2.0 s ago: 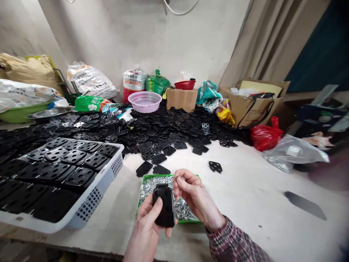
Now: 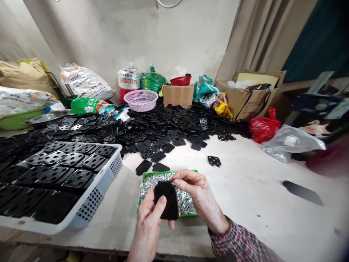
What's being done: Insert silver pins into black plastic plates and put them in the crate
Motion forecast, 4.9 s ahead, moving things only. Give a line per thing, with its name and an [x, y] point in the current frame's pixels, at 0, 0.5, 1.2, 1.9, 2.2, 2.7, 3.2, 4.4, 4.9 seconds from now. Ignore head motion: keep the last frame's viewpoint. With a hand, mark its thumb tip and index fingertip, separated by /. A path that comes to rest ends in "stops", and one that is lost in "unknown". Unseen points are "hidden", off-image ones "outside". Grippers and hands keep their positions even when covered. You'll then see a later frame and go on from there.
black plastic hinged plate assembly: [166, 200] [167, 201] [165, 198] [154, 203] [154, 199] [161, 196] [165, 196] [174, 203] [175, 204]
right hand: [175, 180]/[173, 179] [176, 181]/[170, 184] [174, 188]/[172, 170] [181, 184]/[175, 179] [176, 196]/[179, 203] [172, 188]/[172, 191] [176, 184]/[172, 189] [179, 184]/[179, 187] [181, 184]/[179, 188]

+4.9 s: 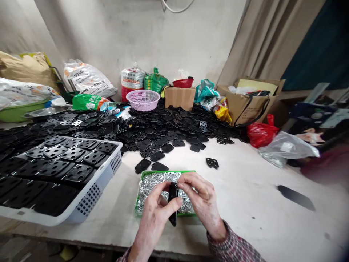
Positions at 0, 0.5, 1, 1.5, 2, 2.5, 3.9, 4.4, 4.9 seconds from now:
black plastic hinged plate assembly: [173, 202] [167, 194] [116, 193] [12, 179] [0, 145] hidden hidden hidden hidden
solid black plastic plate: [296, 197] [296, 197] [296, 197] [296, 197] [296, 197] [296, 197] [296, 197] [296, 190] [246, 169]
left hand: [180, 195]/[173, 185] [179, 202]/[170, 178] [123, 196]/[118, 171] [33, 179]/[27, 161] outside outside unknown
right hand: [180, 182]/[178, 186] [176, 187]/[173, 178] [115, 184]/[114, 172] outside outside [2, 144]/[19, 144] [216, 156]/[215, 155] [290, 197]/[288, 186] [241, 172]/[240, 174]

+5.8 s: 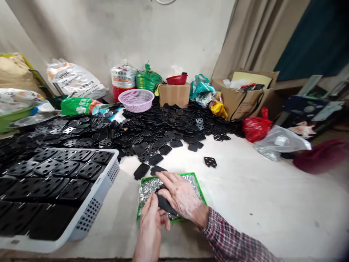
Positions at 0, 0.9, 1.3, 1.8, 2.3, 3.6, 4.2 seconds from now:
solid black plastic plate: [166, 202] [146, 197] [161, 184] [149, 188] [153, 191] [153, 195] [143, 194]
perforated black plastic plate: [210, 162] [212, 167] [171, 178] [154, 185] [156, 188] [154, 194] [146, 193]
left hand: [157, 193]/[158, 196] [138, 186]/[137, 183] [155, 182]/[150, 177] [152, 184]/[150, 177] [155, 186]/[154, 179] [150, 188]/[150, 182] [141, 188]/[142, 182]
right hand: [157, 190]/[155, 173] [207, 160]/[207, 161] [175, 172]/[174, 176] [162, 181]/[161, 172] [163, 182]/[157, 178] [168, 182]/[164, 183] [176, 184]/[173, 189]

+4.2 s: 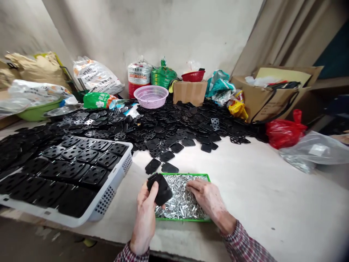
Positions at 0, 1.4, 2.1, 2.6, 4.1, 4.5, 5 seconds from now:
solid black plastic plate: [160, 189] [182, 199] [187, 206] [186, 207] hidden [172, 209] [177, 210]
perforated black plastic plate: [160, 188] [182, 199] [187, 205] [186, 206] hidden [172, 207] [177, 208]
silver pin: hidden hidden hidden hidden [185, 195] [178, 203] [185, 200]
left hand: [156, 183]/[156, 177] [181, 194]/[176, 183] [174, 191]/[187, 190] [171, 191]/[179, 185] unknown
right hand: [190, 184]/[187, 189] [191, 181]/[184, 178] [198, 185]/[186, 168] [195, 184]/[186, 165] [187, 194]/[186, 199] [179, 203]/[178, 203] [186, 202]/[183, 197]

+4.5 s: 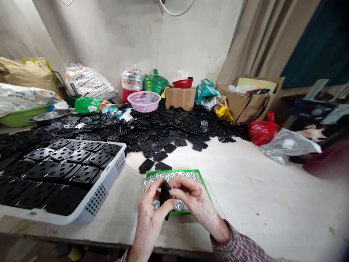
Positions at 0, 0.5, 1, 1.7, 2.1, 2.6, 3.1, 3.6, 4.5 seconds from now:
solid black plastic plate: [165, 199] [169, 199] [174, 202] [159, 200] [104, 196] [46, 162] hidden hidden hidden
perforated black plastic plate: [165, 197] [169, 197] [174, 201] [159, 198] [104, 196] [46, 162] hidden hidden hidden
silver pin: [170, 189] [176, 187] [179, 187] hidden hidden hidden hidden hidden hidden
left hand: [173, 195]/[164, 179] [176, 193]/[168, 179] [181, 195]/[174, 183] [168, 197]/[160, 177] [105, 190]/[104, 171] [5, 220]/[13, 205] outside outside/[7, 229] [4, 244]/[14, 228]
right hand: [171, 189]/[170, 190] [177, 188]/[174, 184] [180, 187]/[180, 191] [160, 189]/[157, 174] [95, 188]/[91, 176] [32, 157]/[42, 150] [49, 164]/[60, 161] [61, 153]/[67, 154] [50, 172]/[59, 164]

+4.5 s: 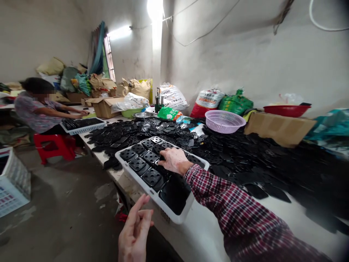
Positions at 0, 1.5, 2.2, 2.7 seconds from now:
left hand: [147, 210]/[144, 197] [133, 213]/[133, 203] [150, 211]/[139, 198] [155, 201]/[145, 190]
right hand: [159, 162]/[161, 158] [147, 147]/[149, 144] [215, 174]/[210, 166] [200, 183]/[195, 184]

